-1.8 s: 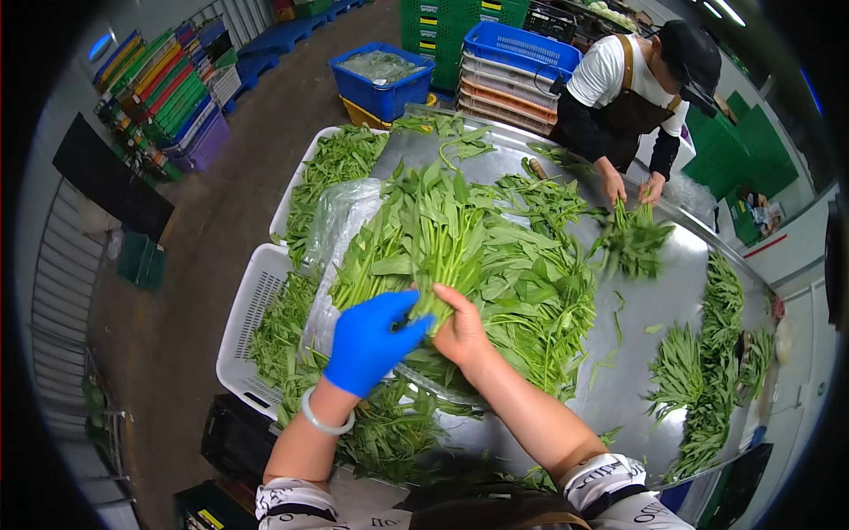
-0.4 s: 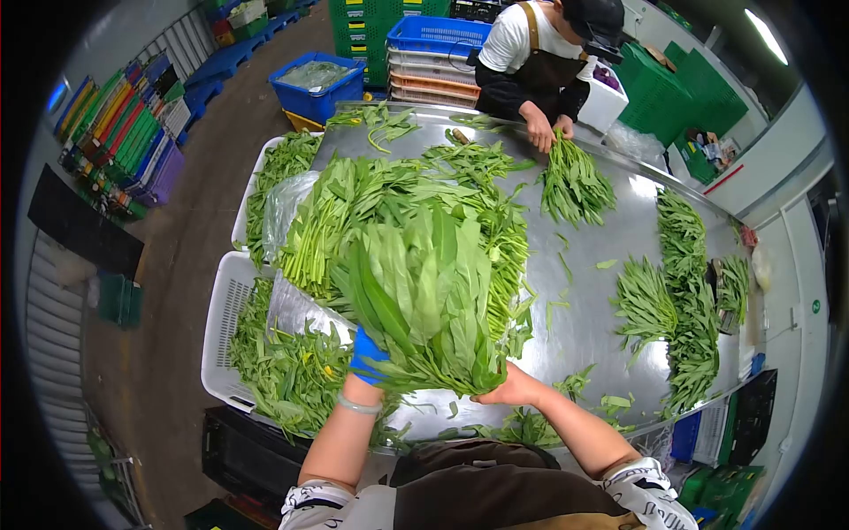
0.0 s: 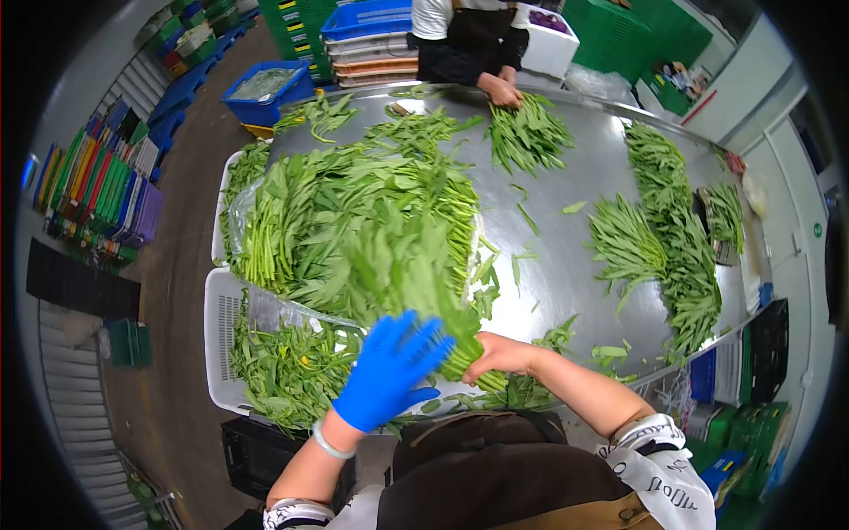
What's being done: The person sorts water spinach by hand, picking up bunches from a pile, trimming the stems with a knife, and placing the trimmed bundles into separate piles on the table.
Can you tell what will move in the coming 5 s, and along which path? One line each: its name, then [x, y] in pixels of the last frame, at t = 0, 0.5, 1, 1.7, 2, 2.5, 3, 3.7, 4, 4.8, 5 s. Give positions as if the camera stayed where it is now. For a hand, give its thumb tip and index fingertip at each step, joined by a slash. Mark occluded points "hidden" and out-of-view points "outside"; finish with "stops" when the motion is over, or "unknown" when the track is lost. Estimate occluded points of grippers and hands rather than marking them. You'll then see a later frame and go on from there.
bunch of water spinach: [418, 291] [449, 396] [472, 376] [485, 396] [469, 359] [533, 398] [512, 394] [527, 367] [551, 362] [563, 375] [551, 392]
wooden-handled knife: hidden [597, 368] [574, 352] [533, 364] [566, 387] stops
left hand: [433, 385]/[447, 340] [443, 406]/[454, 350] [487, 371]/[488, 349] [504, 400]/[506, 377] [470, 351]/[460, 318] [504, 353]/[492, 324] [486, 349]/[483, 321] [500, 384]/[509, 376] [441, 354]/[450, 349] [450, 347]/[449, 331] [511, 378]/[515, 352]
right hand: [465, 383]/[451, 368] [559, 351]/[564, 330] [566, 379]/[569, 363] [522, 383]/[525, 374] [552, 388]/[552, 368] [564, 419]/[536, 390] [539, 446]/[527, 383] [561, 394]/[561, 354] [595, 397]/[593, 349] [606, 388]/[584, 365] [588, 391]/[557, 378]

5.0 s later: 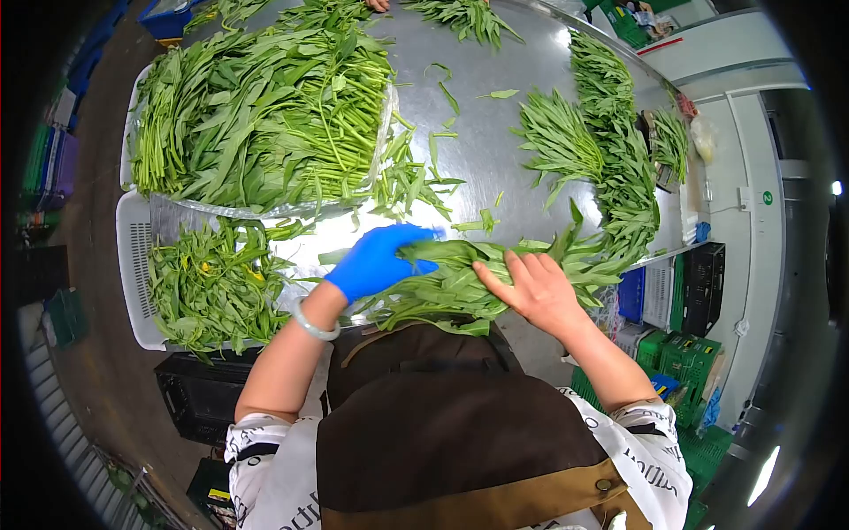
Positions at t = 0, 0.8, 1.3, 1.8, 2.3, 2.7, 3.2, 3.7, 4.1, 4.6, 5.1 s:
bunch of water spinach: [478, 278] [467, 271] [452, 272] [448, 281] [452, 279] [448, 289] [454, 288] [448, 281] [466, 268] [473, 275] [488, 275]
left hand: [426, 260]/[431, 229] [296, 217]/[307, 196] [358, 247]/[369, 240] [343, 250]/[349, 233] [392, 273]/[403, 251] [367, 253]/[381, 225] [329, 219]/[336, 205] [373, 273]/[371, 254] [344, 235]/[355, 233] [331, 210]/[331, 200] [428, 255]/[422, 243]
right hand: [522, 281]/[483, 261] [531, 305]/[515, 252] [501, 313]/[494, 260] [501, 329]/[486, 274] [498, 319]/[491, 269] [500, 323]/[484, 272] [508, 323]/[491, 271] [494, 322]/[488, 265] [500, 319]/[496, 266] [507, 325]/[487, 275] [523, 325]/[492, 285]

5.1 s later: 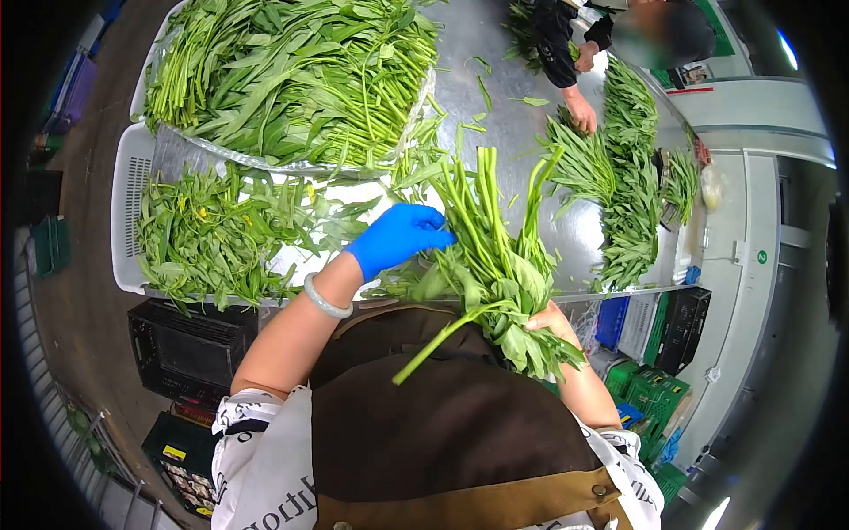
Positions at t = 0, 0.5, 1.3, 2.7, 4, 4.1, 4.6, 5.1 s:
bunch of water spinach: [501, 272] [496, 277] [496, 279] [496, 270] [497, 270] [509, 261] [441, 245] [384, 258]
left hand: [450, 240]/[444, 228] [443, 263]/[454, 243] [326, 176]/[331, 174] [375, 181]/[345, 128] [331, 157]/[319, 133] [351, 201]/[334, 162] [436, 221]/[446, 198] [415, 221]/[432, 203]
right hand: [528, 327]/[501, 282] [527, 338]/[497, 283] [535, 340]/[503, 290] [530, 335]/[500, 283] [524, 327]/[502, 278] [527, 318]/[507, 271] [451, 313]/[471, 248] [477, 261]/[456, 238]

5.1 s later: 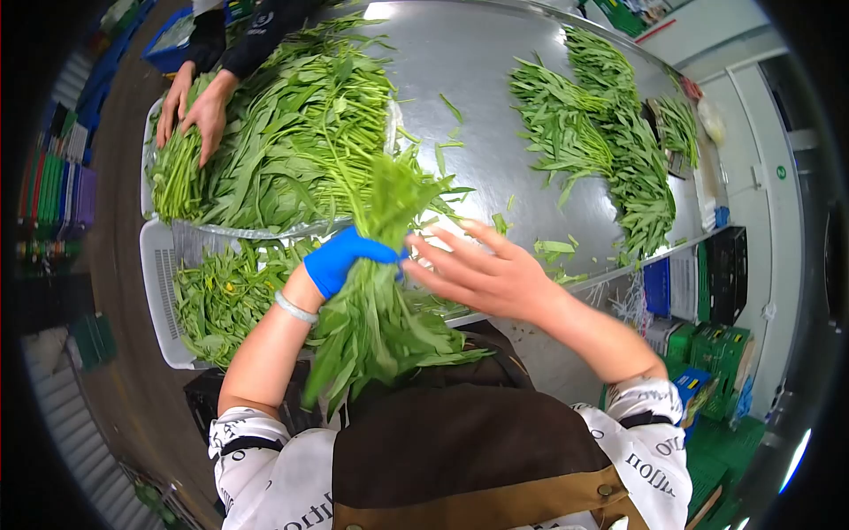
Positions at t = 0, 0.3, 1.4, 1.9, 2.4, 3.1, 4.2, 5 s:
bunch of water spinach: [375, 291] [395, 341] [468, 224] [474, 220] [452, 215] [455, 211] [427, 241] [425, 236]
left hand: [391, 253]/[408, 231] [449, 320]/[461, 311] [342, 239]/[358, 235] [327, 223]/[332, 214] [368, 226]/[384, 216] [426, 262]/[420, 256] [433, 286]/[442, 276] [435, 278]/[441, 276]
right hand: [448, 275]/[415, 261] [465, 268]/[456, 264] [436, 295]/[435, 277] [445, 289]/[440, 280] [430, 295]/[431, 281] [436, 290]/[439, 279] [455, 286]/[458, 289] [491, 264]/[489, 270]

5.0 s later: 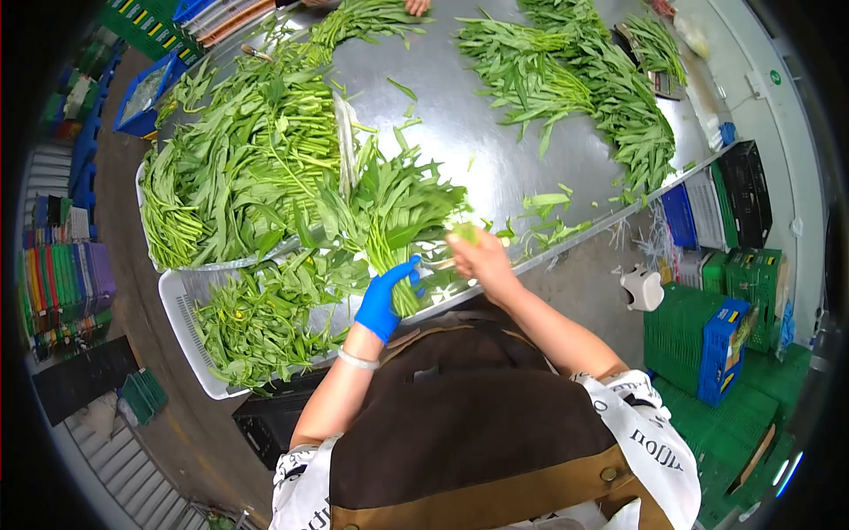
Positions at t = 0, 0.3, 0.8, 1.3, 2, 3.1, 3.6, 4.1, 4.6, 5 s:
bunch of water spinach: [389, 225] [389, 219] [388, 215] [400, 213] [381, 212] [381, 216] [372, 199] [398, 213] [391, 205] [402, 198]
left hand: [407, 265]/[416, 260] [409, 268]/[411, 247] [417, 261]/[416, 241] [414, 245]/[415, 233] [407, 254]/[409, 236] [397, 253]/[400, 239] [378, 274]/[383, 250] [422, 270]/[417, 247] [402, 248]/[400, 238] [420, 268]/[417, 251]
right hand: [452, 239]/[454, 245] [464, 227]/[457, 230] [431, 252]/[442, 259] [424, 246]/[436, 252] [454, 222]/[446, 228] [435, 254]/[437, 251] [492, 212]/[479, 206] [431, 275]/[439, 271] [431, 288]/[463, 284] [401, 284]/[426, 235]

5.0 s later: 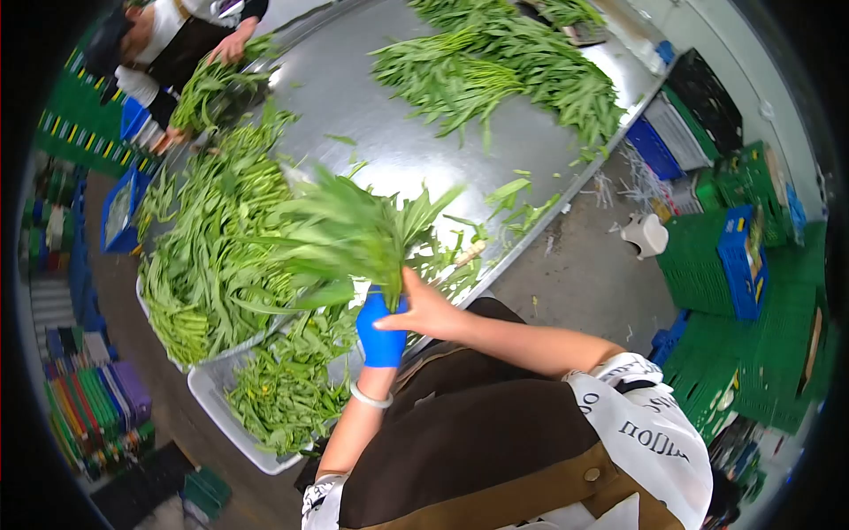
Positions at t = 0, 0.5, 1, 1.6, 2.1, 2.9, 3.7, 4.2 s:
bunch of water spinach: [358, 241] [430, 178] [441, 209] [442, 215] [446, 197] [441, 206] [438, 209] [470, 151]
left hand: [398, 298]/[391, 283] [442, 278]/[421, 258] [390, 213]/[413, 196] [409, 201]/[427, 187] [463, 142]/[468, 150] [367, 239]/[336, 201] [451, 198]/[447, 206] [364, 253]/[368, 259]
right hand: [378, 317]/[391, 266] [448, 230]/[435, 225] [486, 213]/[470, 201] [490, 190]/[477, 183] [499, 174]/[484, 158] [506, 177]/[489, 154] [502, 182]/[481, 159] [517, 121]/[503, 101]

